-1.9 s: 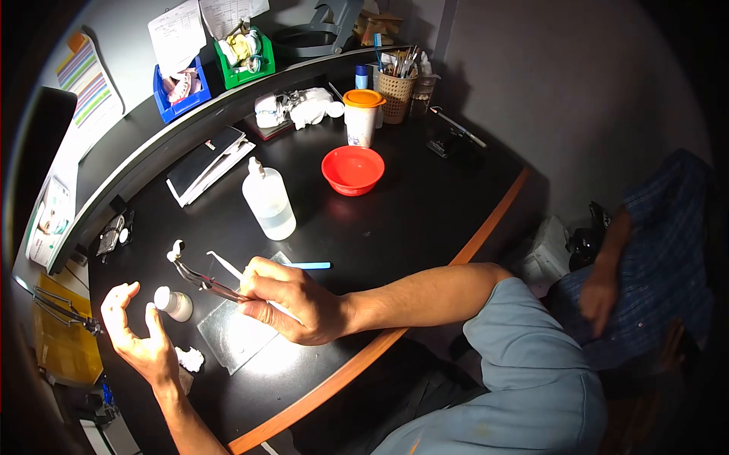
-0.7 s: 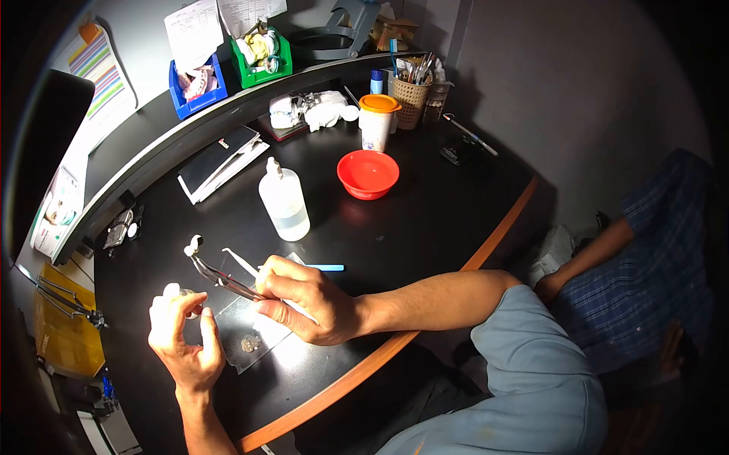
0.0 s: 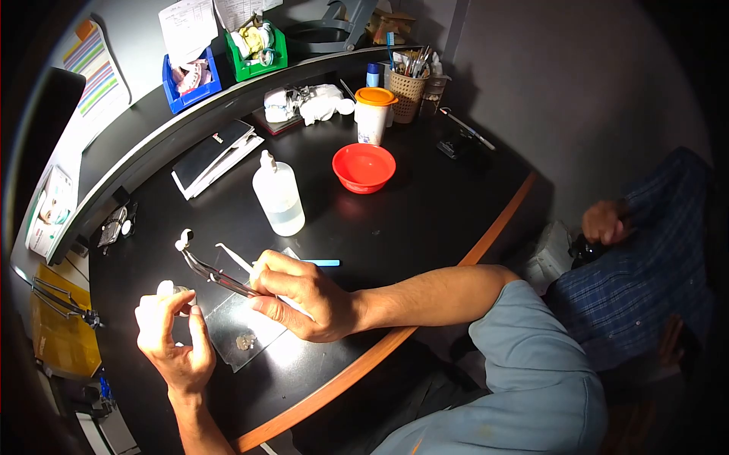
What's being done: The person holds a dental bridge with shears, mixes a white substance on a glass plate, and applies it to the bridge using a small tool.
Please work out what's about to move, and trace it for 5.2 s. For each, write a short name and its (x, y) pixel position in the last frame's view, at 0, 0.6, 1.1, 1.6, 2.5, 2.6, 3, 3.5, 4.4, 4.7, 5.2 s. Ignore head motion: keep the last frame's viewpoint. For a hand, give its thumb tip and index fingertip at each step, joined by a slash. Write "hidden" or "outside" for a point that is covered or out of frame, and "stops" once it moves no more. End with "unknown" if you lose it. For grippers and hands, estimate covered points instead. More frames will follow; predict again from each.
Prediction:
metal locking forceps: (216, 276) (217, 274) (225, 275) (239, 272) (165, 296) (137, 289) (137, 283) (161, 295) (170, 296) stops
small white dental bridge: (183, 240) (185, 238) (193, 237) (213, 230) (133, 252) (104, 247) (133, 245) (168, 259) (184, 268) stops
white curved-tip dental tool: (248, 267) (247, 266) (252, 270) (282, 298) (237, 278) (253, 284) (274, 339) (268, 341) (270, 338) stops
left hand: (188, 310)/(188, 295) (189, 311)/(189, 298) (190, 313)/(190, 303) (205, 320)/(201, 325) (176, 297)/(183, 300) (145, 290)/(153, 291) (141, 294)/(150, 291) (168, 292)/(166, 279) (173, 291)/(172, 278) (176, 292)/(175, 280) (177, 294)/(176, 282)
right hand: (254, 307)/(261, 303) (255, 306)/(263, 303) (253, 307)/(260, 301) (255, 303)/(261, 302) (255, 296)/(241, 287) (258, 291)/(247, 278) (282, 339)/(273, 337) (276, 343)/(269, 344) (281, 340)/(273, 340) stops

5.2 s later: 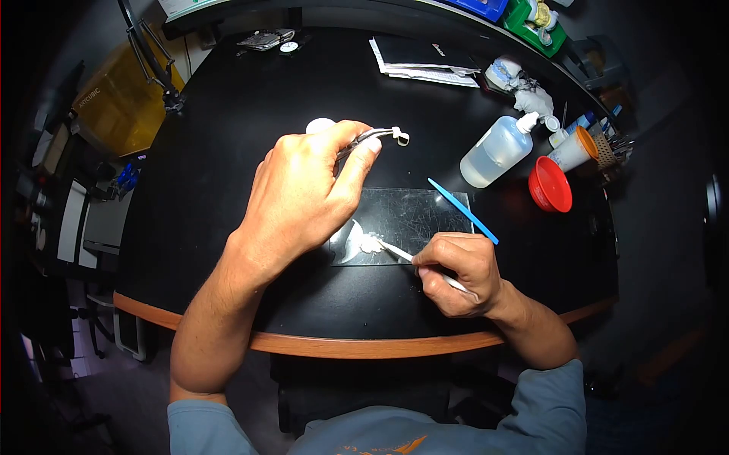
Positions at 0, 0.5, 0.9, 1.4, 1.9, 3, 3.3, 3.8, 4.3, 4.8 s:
metal locking forceps: (353, 143) (354, 146) (365, 148) (375, 163) (381, 171) stops
small white dental bridge: (401, 135) (402, 141) (409, 144) (418, 162) (422, 168) stops
white curved-tip dental tool: (423, 265) (420, 267) (424, 269) (481, 227) (478, 228) stops
left hand: (367, 145)/(365, 133) (368, 148)/(367, 137) (376, 153)/(372, 138) (381, 171)/(379, 152) (389, 176)/(389, 162) stops
right hand: (427, 273)/(422, 268) (429, 275)/(423, 272) (433, 277)/(429, 272) (488, 243)/(483, 228) (478, 235)/(477, 226) (475, 233)/(473, 224) (475, 234)/(471, 224) (474, 235)/(472, 229) (475, 237)/(472, 230) (481, 237)/(479, 230)

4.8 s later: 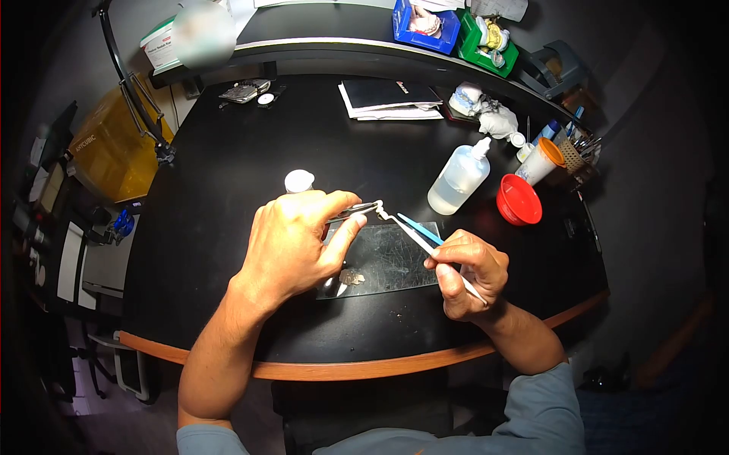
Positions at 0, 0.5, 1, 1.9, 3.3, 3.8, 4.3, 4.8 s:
metal locking forceps: (345, 214) (344, 214) (343, 207) (347, 231) (329, 210) (335, 215) (351, 227) (366, 236)
small white dental bridge: (382, 209) (381, 210) (379, 201) (372, 200) (343, 185) (348, 199) (361, 213) (373, 221)
white curved-tip dental tool: (437, 257) (434, 256) (446, 255) (470, 236) (403, 293) (393, 294) (423, 266) (420, 264)
left hand: (353, 220)/(351, 206) (356, 219)/(352, 205) (347, 215)/(350, 213) (353, 240)/(368, 235) (328, 203)/(329, 220) (323, 216)/(316, 229) (345, 229)/(338, 239) (360, 240)/(349, 259)
right hand: (441, 261)/(436, 255) (437, 260)/(432, 255) (456, 264)/(450, 257) (480, 248)/(475, 238) (409, 297)/(400, 293) (397, 297)/(389, 292) (431, 276)/(426, 269) (419, 270)/(418, 262)

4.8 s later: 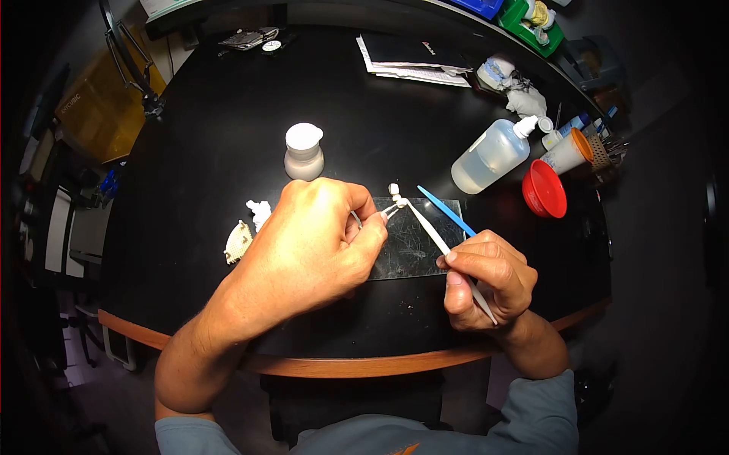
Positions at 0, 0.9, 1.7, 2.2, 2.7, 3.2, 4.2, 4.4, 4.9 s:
metal locking forceps: (385, 213) (383, 213) (383, 213) (382, 213) (382, 212) (350, 179) (376, 202) stops
small white dental bridge: (396, 195) (394, 195) (395, 196) (394, 196) (394, 195) (367, 167) (391, 190) stops
white curved-tip dental tool: (451, 257) (443, 255) (449, 253) (444, 258) (451, 255) (411, 291) (449, 248) stops
left hand: (378, 217)/(361, 240) (375, 216)/(361, 239) (377, 214)/(363, 241) (375, 211)/(361, 237) (374, 211)/(362, 235) (333, 176)/(319, 193) (364, 196)/(346, 217) stops
right hand: (449, 264)/(450, 256) (439, 264)/(442, 254) (451, 263)/(451, 253) (447, 264)/(445, 255) (453, 262)/(450, 252) (411, 293)/(405, 287) (450, 259)/(452, 250) stops

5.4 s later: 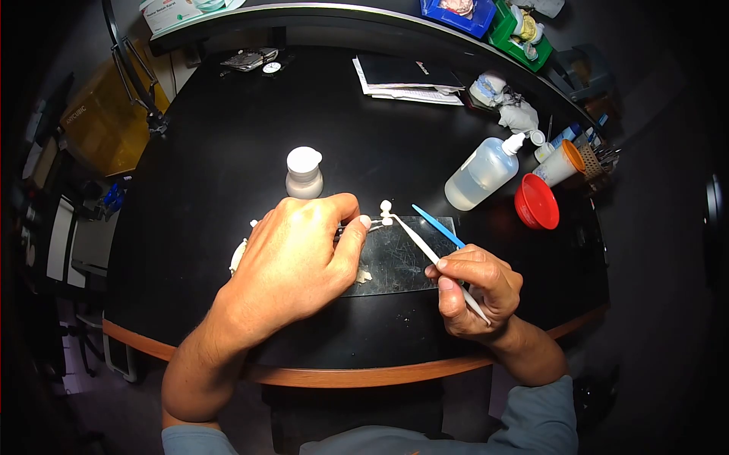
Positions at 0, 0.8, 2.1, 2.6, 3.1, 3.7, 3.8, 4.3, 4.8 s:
metal locking forceps: (372, 224) (355, 192) (399, 229) (402, 229) (402, 231) (401, 229) (401, 229) (402, 238) (401, 244)
small white dental bridge: (386, 213) (371, 175) (409, 217) (409, 218) (410, 220) (411, 219) (410, 219) (415, 222) (415, 228)
white curved-tip dental tool: (441, 264) (428, 291) (479, 289) (477, 290) (478, 287) (480, 289) (479, 289) (486, 287) (481, 296)
left hand: (360, 220)/(343, 238) (346, 193)/(339, 203) (409, 237)/(404, 249) (408, 236)/(400, 248) (406, 237)/(400, 249) (407, 235)/(402, 248) (408, 237)/(400, 249) (399, 236)/(395, 263) (396, 245)/(392, 266)
right hand: (440, 274)/(442, 266) (432, 293)/(423, 288) (481, 292)/(488, 294) (478, 290)/(487, 292) (481, 292)/(487, 293) (483, 293)/(489, 292) (482, 294)/(489, 294) (485, 297)/(493, 291) (473, 307)/(486, 299)

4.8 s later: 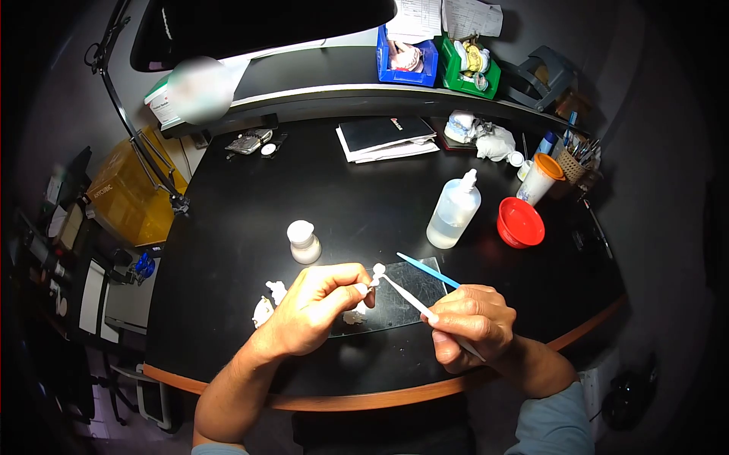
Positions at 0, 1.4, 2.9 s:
metal locking forceps: (369, 287) (369, 288) (345, 260)
small white dental bridge: (378, 273) (380, 275) (354, 244)
white curved-tip dental tool: (433, 317) (438, 318) (453, 299)
left hand: (363, 287)/(367, 304) (361, 292)/(367, 307) (348, 267)/(351, 273)
right hand: (431, 327)/(434, 319) (431, 335)/(439, 321) (453, 313)/(459, 306)

